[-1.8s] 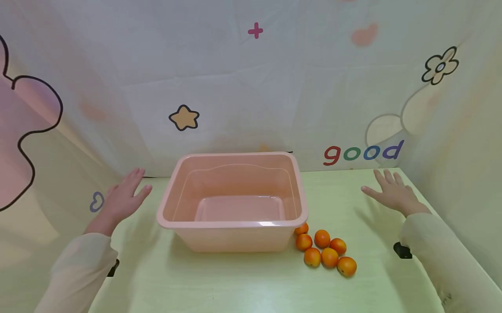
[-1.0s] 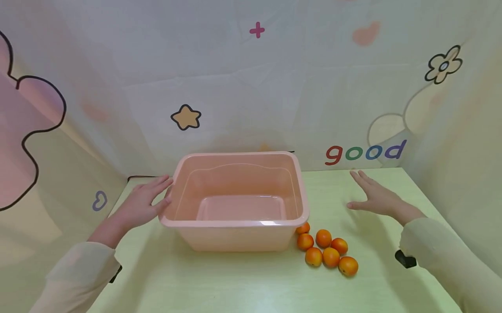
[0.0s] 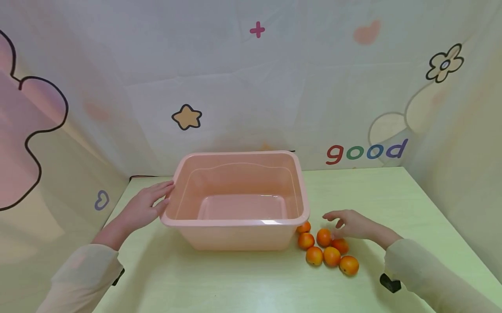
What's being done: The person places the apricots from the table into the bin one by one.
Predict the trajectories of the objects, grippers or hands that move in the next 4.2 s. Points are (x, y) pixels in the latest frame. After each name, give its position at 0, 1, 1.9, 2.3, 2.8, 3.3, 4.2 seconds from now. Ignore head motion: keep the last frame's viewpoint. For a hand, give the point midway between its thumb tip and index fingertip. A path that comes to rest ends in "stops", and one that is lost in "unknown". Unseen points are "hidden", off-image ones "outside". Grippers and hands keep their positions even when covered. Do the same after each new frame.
orange apricot: (324, 237) (323, 235) (326, 205) (322, 185) (308, 172) (287, 165) (255, 166)
right hand: (322, 223) (316, 228) (320, 201) (317, 184) (304, 173) (286, 166) (257, 165)

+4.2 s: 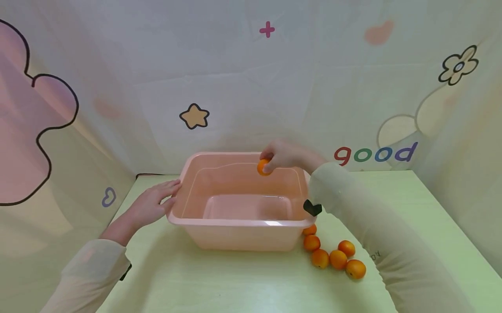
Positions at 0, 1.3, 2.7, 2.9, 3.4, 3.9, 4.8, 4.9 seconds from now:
orange apricot: (265, 167) (258, 193) (270, 216) stops
orange apricot: (310, 230) (310, 230) (310, 230) (310, 230) (310, 230) (310, 230) (317, 220) (319, 216)
right hand: (264, 166) (258, 193) (308, 160) (314, 170) (311, 198) (303, 214) (306, 214) (309, 210)

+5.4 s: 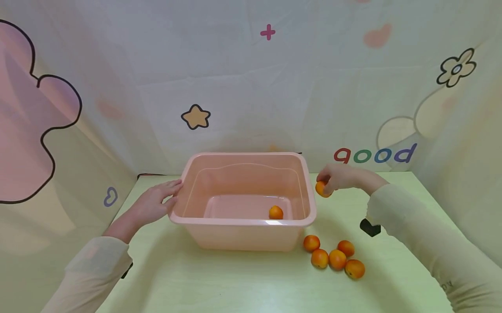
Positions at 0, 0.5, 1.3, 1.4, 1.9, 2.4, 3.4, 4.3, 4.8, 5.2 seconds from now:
orange apricot: (323, 189) (315, 164) (267, 166) (265, 167) (256, 180) (253, 190) (254, 211) stops
right hand: (318, 190) (313, 166) (271, 168) (270, 169) (264, 179) (264, 189) (252, 196) (269, 167) (303, 157) (319, 169)

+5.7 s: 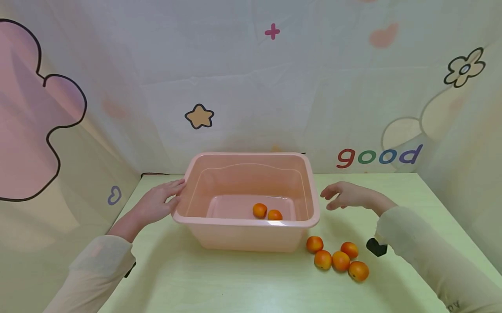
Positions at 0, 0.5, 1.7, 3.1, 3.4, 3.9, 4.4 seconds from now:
orange apricot: (315, 244) (315, 244) (315, 242) (335, 194) (332, 181) (317, 169) (299, 164)
right hand: (320, 200) (313, 221) (308, 232) (327, 192) (326, 181) (313, 170) (297, 166)

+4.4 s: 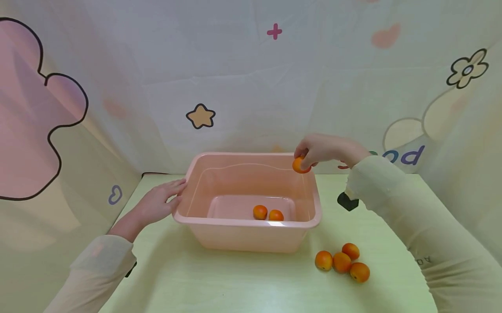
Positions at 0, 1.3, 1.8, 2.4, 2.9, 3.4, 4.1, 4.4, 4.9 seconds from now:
orange apricot: (301, 164) (265, 178) (269, 184) (273, 189) (278, 208) stops
right hand: (298, 166) (267, 177) (271, 181) (273, 182) (272, 184) (272, 173) (312, 169) (327, 184) (335, 212)

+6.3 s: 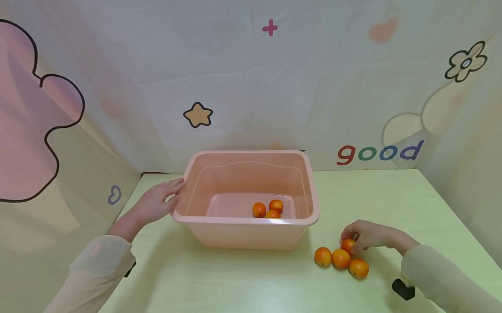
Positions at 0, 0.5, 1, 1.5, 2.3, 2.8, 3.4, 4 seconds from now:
orange apricot: (349, 246) (351, 227) (346, 205) (333, 181) (294, 166) (267, 169) (250, 183) (244, 198)
right hand: (342, 241) (342, 224) (338, 203) (328, 180) (292, 167) (267, 169) (252, 183) (244, 195)

